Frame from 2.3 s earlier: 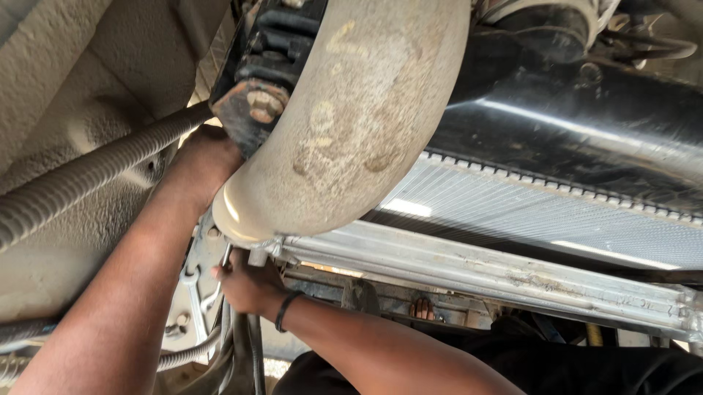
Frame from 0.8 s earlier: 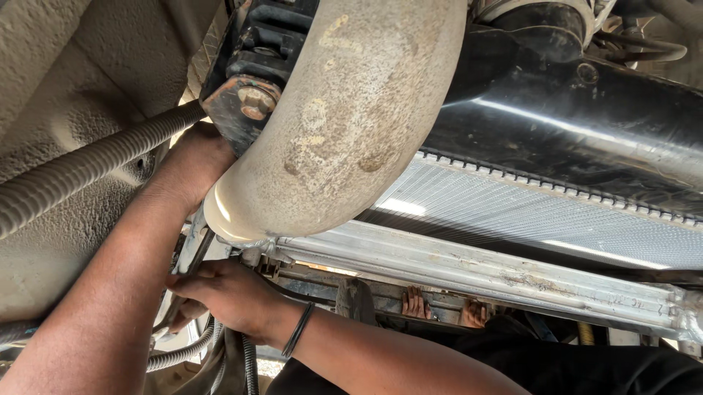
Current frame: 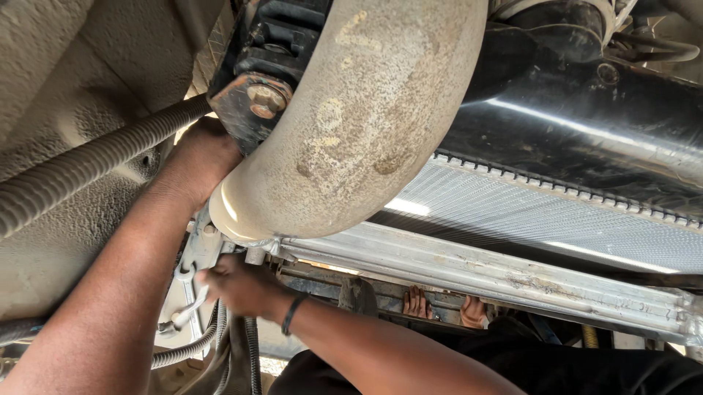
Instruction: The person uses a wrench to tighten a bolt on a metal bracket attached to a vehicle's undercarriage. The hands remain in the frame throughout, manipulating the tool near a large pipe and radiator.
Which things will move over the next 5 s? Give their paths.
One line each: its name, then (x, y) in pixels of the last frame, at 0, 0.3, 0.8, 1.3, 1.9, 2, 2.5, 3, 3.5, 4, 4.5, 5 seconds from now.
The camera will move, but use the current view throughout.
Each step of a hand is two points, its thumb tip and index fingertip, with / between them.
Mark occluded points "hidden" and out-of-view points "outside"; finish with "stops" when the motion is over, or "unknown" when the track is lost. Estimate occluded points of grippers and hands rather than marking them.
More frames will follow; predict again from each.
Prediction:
silver offset ring wrench: (208, 280) (216, 268) (194, 272) (218, 267) (199, 272) (212, 269) (203, 269) (219, 266) (195, 270) (217, 265) (198, 269) (209, 268)
left hand: (249, 136)/(244, 138) (248, 147)/(242, 135) (255, 130)/(248, 134) (256, 136)/(243, 138) (252, 132)/(239, 130) (251, 135)/(245, 129) (254, 149)/(250, 136) (246, 147)/(244, 138) (250, 141)/(245, 139) (250, 145)/(248, 125) (251, 140)/(245, 136) (250, 148)/(240, 140)
right hand: (200, 275)/(213, 281) (206, 272)/(216, 267) (179, 282)/(182, 301) (210, 272)/(228, 269) (186, 273)/(193, 284) (203, 272)/(220, 269) (185, 279)/(193, 293) (210, 272)/(227, 265) (179, 278)/(183, 302) (207, 270)/(225, 262) (185, 277)/(186, 296) (195, 278)/(213, 274)

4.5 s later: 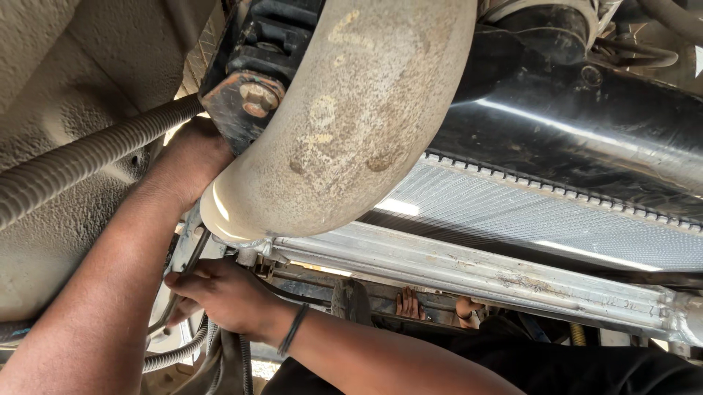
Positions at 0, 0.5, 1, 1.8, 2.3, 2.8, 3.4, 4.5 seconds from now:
silver offset ring wrench: (188, 271) (199, 270) (185, 270) (200, 274) (212, 267) (186, 270) (209, 266) (192, 271)
right hand: (174, 279)/(176, 299) (185, 280)/(203, 276) (168, 280)/(165, 298) (184, 279)/(189, 293) (207, 274)/(220, 261) (174, 278)/(167, 292) (194, 282)/(209, 275) (173, 280)/(181, 297)

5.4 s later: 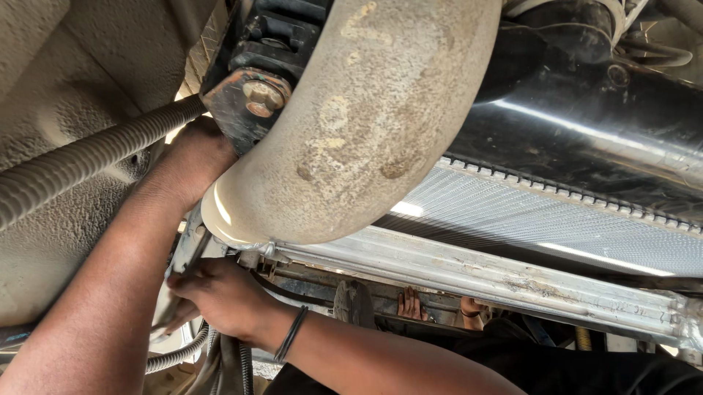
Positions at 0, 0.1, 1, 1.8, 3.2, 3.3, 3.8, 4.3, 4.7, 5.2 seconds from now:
silver offset ring wrench: (189, 271) (184, 270) (191, 271) (190, 271) (201, 269) (206, 268) (191, 273) (187, 271) (187, 272) (194, 268)
left hand: (239, 142)/(238, 131) (241, 139)/(236, 139) (241, 139)/(236, 143) (245, 138)/(242, 138) (238, 135)/(235, 136) (241, 133)/(238, 131) (254, 135)/(239, 134) (250, 138)/(244, 120) (244, 139)/(243, 126) (250, 136)/(244, 133)
right hand: (172, 280)/(170, 293) (169, 278)/(168, 302) (177, 282)/(172, 298) (171, 283)/(170, 301) (193, 275)/(215, 271) (195, 275)/(213, 277) (176, 286)/(172, 295) (163, 291)/(166, 303) (163, 294)/(170, 307) (171, 290)/(203, 288)

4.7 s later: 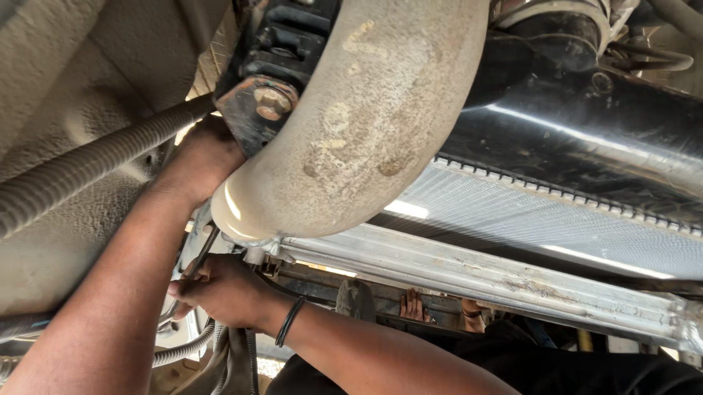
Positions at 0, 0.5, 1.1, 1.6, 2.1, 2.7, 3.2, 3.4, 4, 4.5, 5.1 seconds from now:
silver offset ring wrench: (194, 270) (201, 266) (208, 267) (216, 261) (214, 261) (191, 266) (188, 261) (193, 262) (202, 242) (214, 233) hidden
left hand: (251, 141)/(249, 128) (256, 138)/(251, 135) (262, 133)/(253, 127) (265, 141)/(255, 148) (251, 146)/(247, 149) (254, 141)/(239, 148) (259, 137)/(261, 135) (253, 141)/(256, 140) (208, 251)/(212, 222) (213, 246)/(191, 267) (229, 253)/(221, 246)
right hand: (171, 291)/(178, 304) (179, 287)/(209, 285) (191, 280)/(220, 270) (203, 273)/(230, 257) (205, 271)/(228, 249) (170, 284)/(165, 293) (165, 279)/(161, 296) (174, 279)/(182, 287) (183, 298)/(186, 272) (223, 282)/(215, 278) (181, 269)/(192, 268)

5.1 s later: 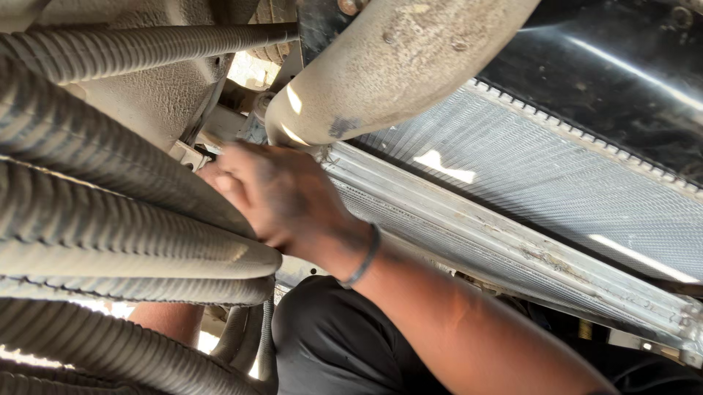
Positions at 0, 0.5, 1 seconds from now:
right hand: (225, 179)/(234, 181) (228, 177)/(212, 164) (216, 194)/(215, 190)

